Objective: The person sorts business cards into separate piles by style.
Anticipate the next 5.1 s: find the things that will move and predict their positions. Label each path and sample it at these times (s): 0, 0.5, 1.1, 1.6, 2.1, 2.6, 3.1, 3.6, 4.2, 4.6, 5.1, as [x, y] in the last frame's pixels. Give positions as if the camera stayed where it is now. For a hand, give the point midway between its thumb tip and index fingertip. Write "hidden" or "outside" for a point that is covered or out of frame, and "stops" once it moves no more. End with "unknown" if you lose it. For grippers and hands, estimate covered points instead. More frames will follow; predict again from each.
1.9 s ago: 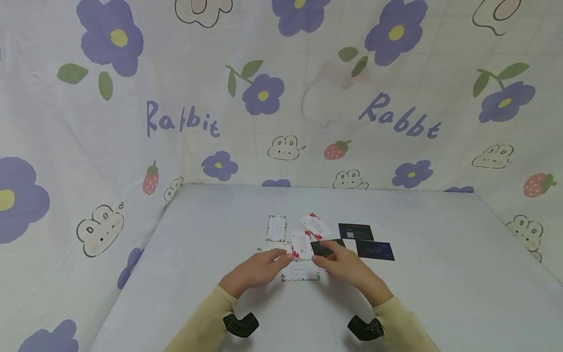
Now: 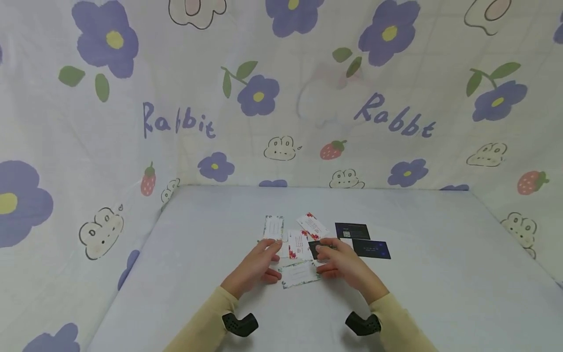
white business card with green leaf border: [299, 274] [298, 277] [293, 266] [277, 273] [276, 278] stops
left hand: [285, 236] [286, 239] [282, 248] [266, 256] [265, 261] [268, 260] [268, 256] [251, 211] [245, 208] stops
right hand: [319, 239] [314, 251] [312, 245] [299, 252] [297, 252] [300, 250] [303, 246] [341, 218] [361, 209] [359, 210] [356, 211]

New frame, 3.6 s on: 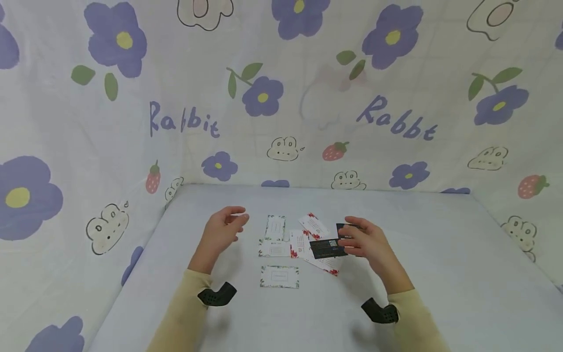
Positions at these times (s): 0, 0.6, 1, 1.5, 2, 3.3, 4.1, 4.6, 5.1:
white business card with green leaf border: [275, 228] [275, 228] [275, 228] [275, 228] [275, 228] [275, 227] [274, 228] [279, 232] [288, 231]
left hand: [254, 210] [248, 207] [249, 209] [249, 209] [254, 212] [264, 226] [253, 224] [254, 220] [268, 219]
right hand: [342, 218] [363, 210] [360, 211] [358, 211] [342, 215] [278, 202] [281, 201] [294, 208] [307, 218]

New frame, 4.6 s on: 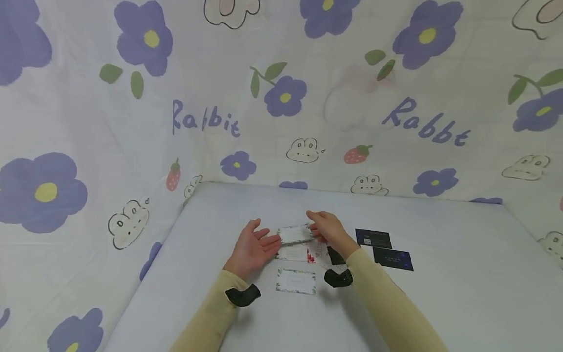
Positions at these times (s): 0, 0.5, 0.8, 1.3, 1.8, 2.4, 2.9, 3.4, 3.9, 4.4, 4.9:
white business card with green leaf border: [296, 235] [306, 235] [304, 241] [304, 242] [304, 244] [305, 249] [311, 252] [307, 259] [303, 262] [302, 264] [300, 268]
left hand: [271, 221] [285, 221] [289, 224] [285, 227] [285, 227] [289, 227] [296, 233] [296, 243] [292, 246] [292, 248] [289, 252]
right hand: [312, 211] [326, 223] [325, 228] [317, 216] [321, 221] [323, 231] [330, 235] [328, 242] [325, 247] stops

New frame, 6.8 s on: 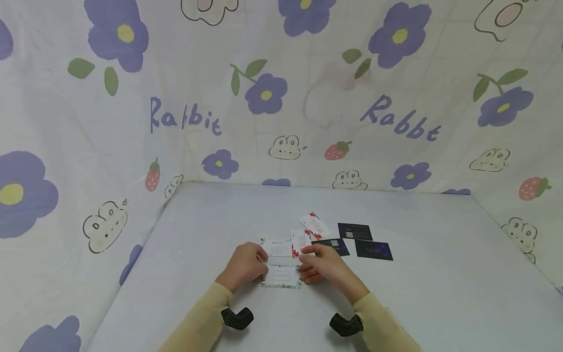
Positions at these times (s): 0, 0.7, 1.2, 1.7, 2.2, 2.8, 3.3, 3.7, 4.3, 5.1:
left hand: [272, 259] [251, 215] [243, 212] [244, 212] [247, 214] [258, 221] [273, 227] [274, 230] [263, 224] [259, 225]
right hand: [303, 248] [332, 221] [348, 215] [344, 216] [335, 220] [323, 226] [294, 229] [294, 229] [304, 223] [306, 224]

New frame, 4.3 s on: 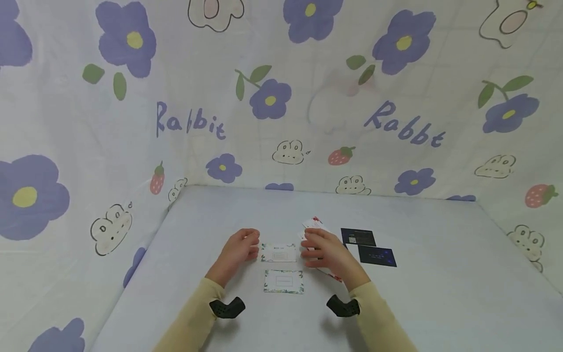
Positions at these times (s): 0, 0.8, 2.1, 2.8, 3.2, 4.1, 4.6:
white business card with leafy corners: [278, 252] [278, 252] [279, 252] [279, 251] [284, 258] [284, 274] [285, 277]
left hand: [266, 228] [262, 228] [263, 230] [267, 236] [274, 245] [276, 261] [276, 263]
right hand: [307, 228] [309, 228] [297, 237] [298, 237] [300, 241] [299, 259] [299, 263]

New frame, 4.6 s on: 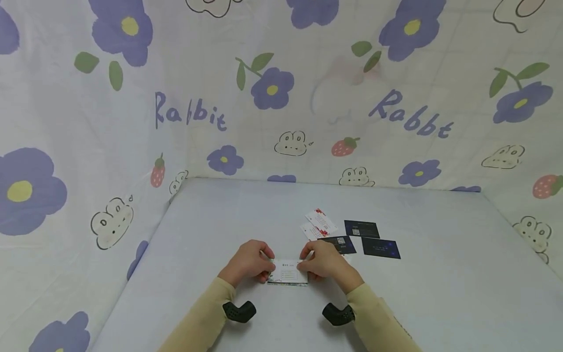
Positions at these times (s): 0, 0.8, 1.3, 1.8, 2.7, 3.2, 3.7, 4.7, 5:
left hand: [278, 257] [278, 258] [274, 234] [254, 215] [253, 215] [264, 216] [311, 220] [322, 226] [321, 226]
right hand: [302, 257] [302, 258] [311, 240] [345, 216] [350, 213] [356, 212] [357, 217] [352, 221] [352, 222]

